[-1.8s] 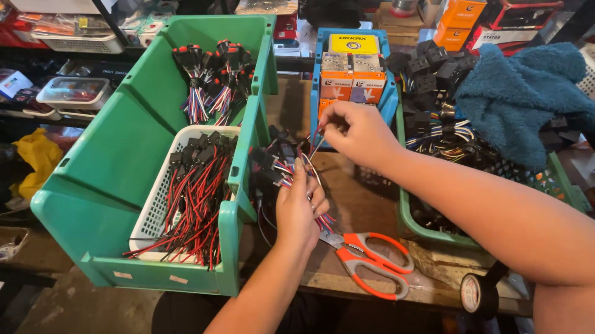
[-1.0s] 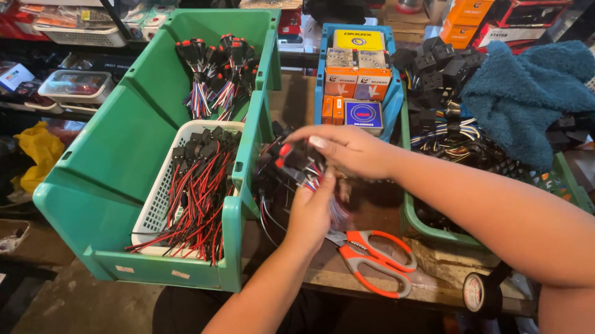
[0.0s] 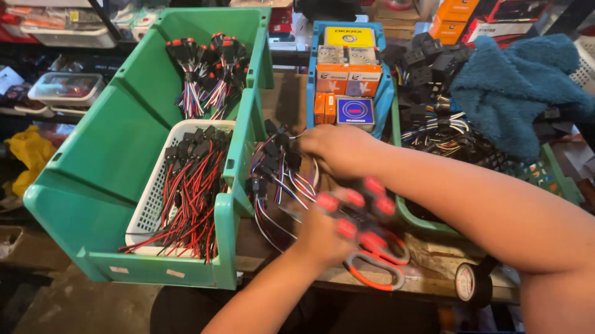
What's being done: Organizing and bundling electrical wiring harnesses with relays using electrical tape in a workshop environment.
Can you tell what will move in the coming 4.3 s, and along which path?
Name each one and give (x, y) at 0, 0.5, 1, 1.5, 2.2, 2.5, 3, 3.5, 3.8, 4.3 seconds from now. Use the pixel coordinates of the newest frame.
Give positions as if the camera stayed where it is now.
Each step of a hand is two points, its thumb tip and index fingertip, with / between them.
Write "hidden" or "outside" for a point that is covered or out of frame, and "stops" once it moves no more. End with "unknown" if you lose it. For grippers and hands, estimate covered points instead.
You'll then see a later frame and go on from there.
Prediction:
bundle of red-button switches with wires: (355, 213) (302, 183) (291, 174) (286, 172) (292, 165) (302, 171) (307, 174) (309, 180) (364, 241) (287, 185)
left hand: (370, 220)/(368, 205) (288, 160)/(306, 174) (320, 178)/(331, 193) (300, 173)/(310, 166) (309, 167)/(315, 176) (328, 171)/(336, 180) (335, 181)/(338, 187) (344, 186)/(342, 195) (365, 227)/(373, 217) (321, 183)/(331, 185)
right hand: (319, 162)/(307, 148) (312, 175)/(300, 171) (322, 189)/(306, 178) (326, 123)/(325, 114) (317, 151)/(307, 126) (309, 146)/(290, 138) (302, 157)/(289, 137) (291, 130)/(289, 129) (305, 164)/(291, 157) (293, 165)/(283, 156)

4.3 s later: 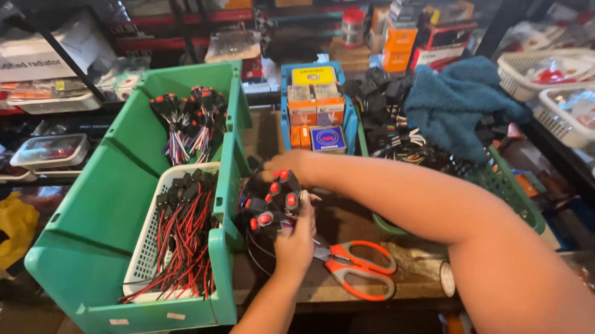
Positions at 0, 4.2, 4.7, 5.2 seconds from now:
bundle of red-button switches with wires: (277, 206) hidden hidden (229, 185)
right hand: (282, 188)/(272, 182) (300, 196)/(280, 197) (300, 200)/(270, 201) (296, 188)/(280, 187)

